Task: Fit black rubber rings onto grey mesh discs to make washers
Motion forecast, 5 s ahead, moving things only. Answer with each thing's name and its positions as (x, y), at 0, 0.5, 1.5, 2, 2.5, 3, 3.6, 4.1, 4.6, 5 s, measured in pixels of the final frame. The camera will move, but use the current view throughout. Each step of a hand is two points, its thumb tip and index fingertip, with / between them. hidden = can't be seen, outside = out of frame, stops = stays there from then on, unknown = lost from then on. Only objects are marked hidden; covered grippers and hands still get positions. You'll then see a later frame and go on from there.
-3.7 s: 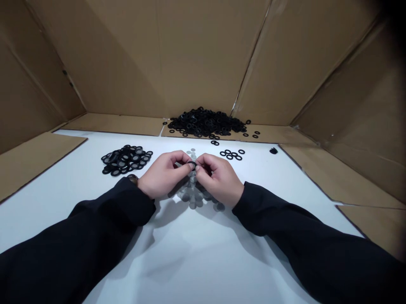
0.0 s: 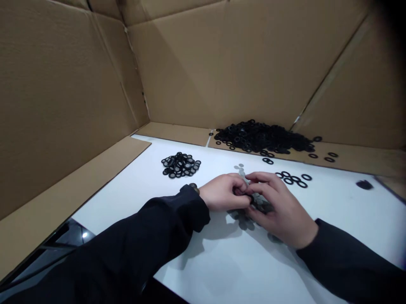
black rubber ring with mesh insert: (249, 198) (249, 199) (239, 186) (194, 150) (199, 152) (203, 155) (192, 158) (198, 161) stops
small bunch of black rubber rings: (292, 179) (292, 179) (292, 179) (292, 179) (292, 179) (292, 179) (288, 174) (287, 174) (292, 174) (294, 170)
left hand: (248, 201)/(242, 198) (251, 200)/(248, 200) (243, 186)/(244, 188) (201, 148)/(200, 154) (194, 152)/(194, 158) (204, 153)/(208, 153) (193, 157)/(197, 158) (202, 162)/(197, 150) (196, 164)/(195, 160) (206, 162)/(204, 156)
right hand: (247, 200)/(244, 190) (251, 201)/(247, 189) (251, 197)/(243, 173) (240, 200)/(235, 183) (262, 173)/(259, 166) (272, 172)/(270, 168) (282, 172)/(278, 167) (281, 171)/(278, 168) (278, 172)/(287, 175) (287, 171)/(289, 174)

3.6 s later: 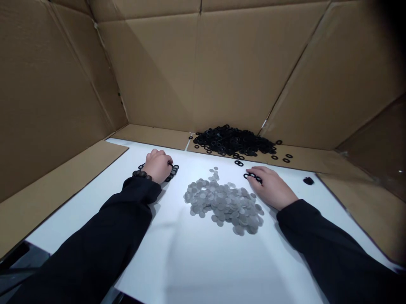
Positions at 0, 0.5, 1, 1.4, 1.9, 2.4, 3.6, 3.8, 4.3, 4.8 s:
small bunch of black rubber rings: (254, 177) (253, 178) (256, 178) (257, 174) (257, 172) (251, 164) (235, 153) (238, 154) (245, 162) (245, 162)
left hand: (169, 164)/(174, 165) (179, 169)/(175, 157) (172, 171)/(172, 167) (182, 169)/(180, 163) (220, 219)/(220, 188) (213, 210)/(222, 189) (213, 194)/(219, 189) (212, 193)/(219, 189) stops
right hand: (249, 176)/(246, 171) (248, 175)/(247, 172) (246, 176)/(254, 178) (253, 175)/(255, 178) (252, 172)/(253, 173) (245, 165)/(247, 165) (231, 157)/(231, 154) (235, 156)/(232, 153) (243, 175)/(243, 172) (235, 183)/(235, 184)

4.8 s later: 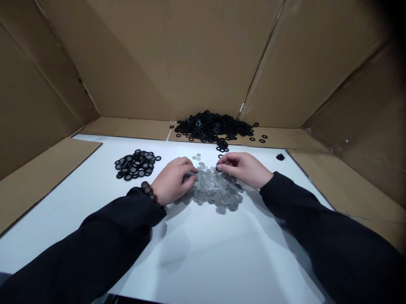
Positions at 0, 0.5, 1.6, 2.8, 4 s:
black rubber ring: (219, 168) (199, 168) stops
grey mesh disc: hidden (209, 170) (205, 171) (201, 174) (201, 171)
left hand: (196, 177)/(199, 175) (199, 168)/(196, 173) (203, 173)/(202, 176) (201, 176)/(202, 178) (202, 169)/(201, 173)
right hand: (217, 167)/(217, 168) (212, 173)/(207, 169) (205, 173)/(210, 177) (202, 173)/(205, 176) (203, 171)/(205, 177)

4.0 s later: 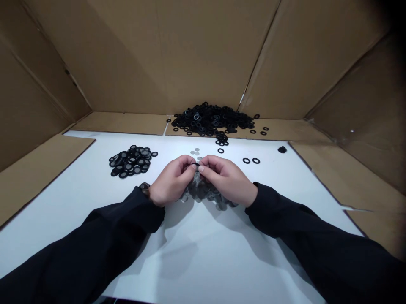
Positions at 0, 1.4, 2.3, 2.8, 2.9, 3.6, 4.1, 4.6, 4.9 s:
left hand: (198, 165)/(197, 170) (202, 168)/(198, 172) (202, 170)/(198, 174) (202, 170)/(197, 173) (202, 169)/(196, 171) (205, 171)/(198, 171) (206, 175)/(195, 172) (201, 168)/(196, 169) (203, 169)/(198, 171)
right hand: (199, 167)/(201, 174) (202, 169)/(204, 174) (201, 166)/(201, 170) (201, 166)/(199, 168) (200, 168)/(200, 168) (202, 166)/(201, 171) (199, 165)/(201, 170) (202, 169)/(206, 166) (203, 169)/(206, 163)

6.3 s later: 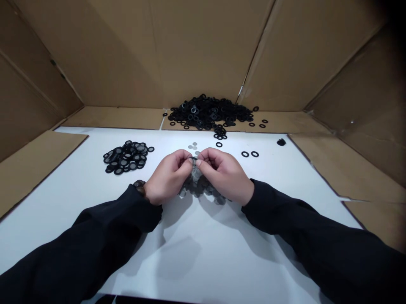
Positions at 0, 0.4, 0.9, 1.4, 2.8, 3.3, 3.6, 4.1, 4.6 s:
left hand: (195, 160)/(193, 167) (197, 161)/(194, 167) (196, 161)/(194, 167) (199, 163)/(193, 170) (199, 163)/(197, 168) (198, 162)/(196, 168) (200, 169)/(198, 173) (197, 161)/(195, 168) (199, 163)/(197, 169)

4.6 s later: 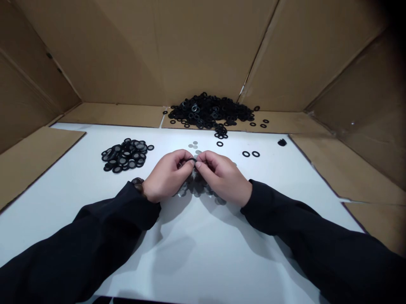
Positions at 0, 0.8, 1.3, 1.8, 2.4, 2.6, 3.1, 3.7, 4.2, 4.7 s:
black rubber ring: (193, 160) (192, 159) (193, 161) (195, 166) (196, 169) (195, 172) (182, 157) (129, 140) hidden hidden
grey mesh disc: (193, 162) (192, 161) (193, 162) (195, 166) (196, 169) (195, 172) (182, 157) (129, 140) hidden hidden
left hand: (197, 162)/(195, 168) (195, 161)/(193, 164) (196, 162)/(194, 167) (200, 165)/(197, 171) (200, 168)/(196, 175) (201, 173)/(195, 177) (186, 157)/(188, 161) (132, 145)/(138, 141) (154, 147)/(147, 131) (114, 125)/(121, 123)
right hand: (197, 163)/(199, 169) (195, 163)/(197, 167) (197, 163)/(198, 165) (200, 171)/(193, 161) (202, 176)/(188, 167) (196, 179)/(191, 164) (209, 154)/(198, 144) (215, 150)/(213, 142) (209, 155)/(207, 143) (208, 157)/(205, 145)

